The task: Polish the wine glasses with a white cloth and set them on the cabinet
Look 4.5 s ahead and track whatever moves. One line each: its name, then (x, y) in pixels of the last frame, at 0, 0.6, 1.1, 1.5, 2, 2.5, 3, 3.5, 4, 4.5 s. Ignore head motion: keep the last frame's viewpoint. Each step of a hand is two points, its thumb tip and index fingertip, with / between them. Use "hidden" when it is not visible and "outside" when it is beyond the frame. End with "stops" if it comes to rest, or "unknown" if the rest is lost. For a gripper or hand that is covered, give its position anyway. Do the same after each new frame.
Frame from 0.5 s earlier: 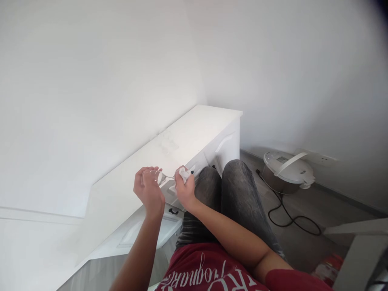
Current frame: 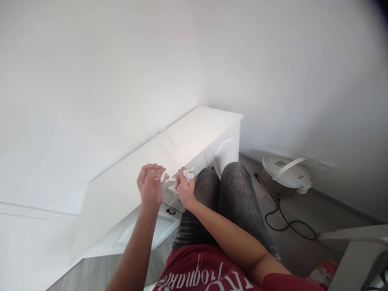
white cloth: (187, 175) (178, 180) (180, 190) (179, 190) (178, 193) (178, 192) (177, 191) (177, 192) (179, 194) (180, 194)
clear wine glass: (163, 177) (159, 166) (167, 144) (173, 144) stops
pair of clear wine glasses: (162, 143) (162, 143) (162, 143) (162, 143) (162, 143) (162, 143) (159, 142) (129, 164) (102, 183) (104, 182)
left hand: (152, 168)/(151, 168) (165, 164)/(155, 157) (176, 145)/(165, 140) (180, 144)/(170, 138) (183, 145)/(170, 139) (169, 154)/(156, 151) (169, 155)/(165, 151) (143, 175)/(140, 171) (120, 191)/(116, 187) (114, 195)/(101, 195)
right hand: (174, 174)/(176, 180) (175, 170)/(174, 178) (171, 185)/(173, 187) (171, 189)/(174, 190) (171, 191)/(175, 194) (171, 193)/(175, 194) stops

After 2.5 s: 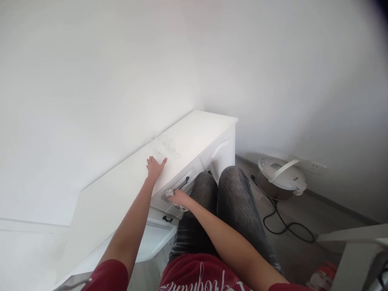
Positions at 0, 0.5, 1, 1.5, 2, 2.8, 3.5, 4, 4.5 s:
pair of clear wine glasses: (155, 147) (154, 147) (123, 171) (95, 191) stops
left hand: (165, 159)/(152, 156) (165, 160)/(161, 156) (139, 181)/(135, 177) (114, 198)/(111, 195) (108, 203)/(94, 204) (171, 151)/(165, 147) (168, 156)/(164, 151) (171, 156)/(168, 151) (175, 159)/(172, 153)

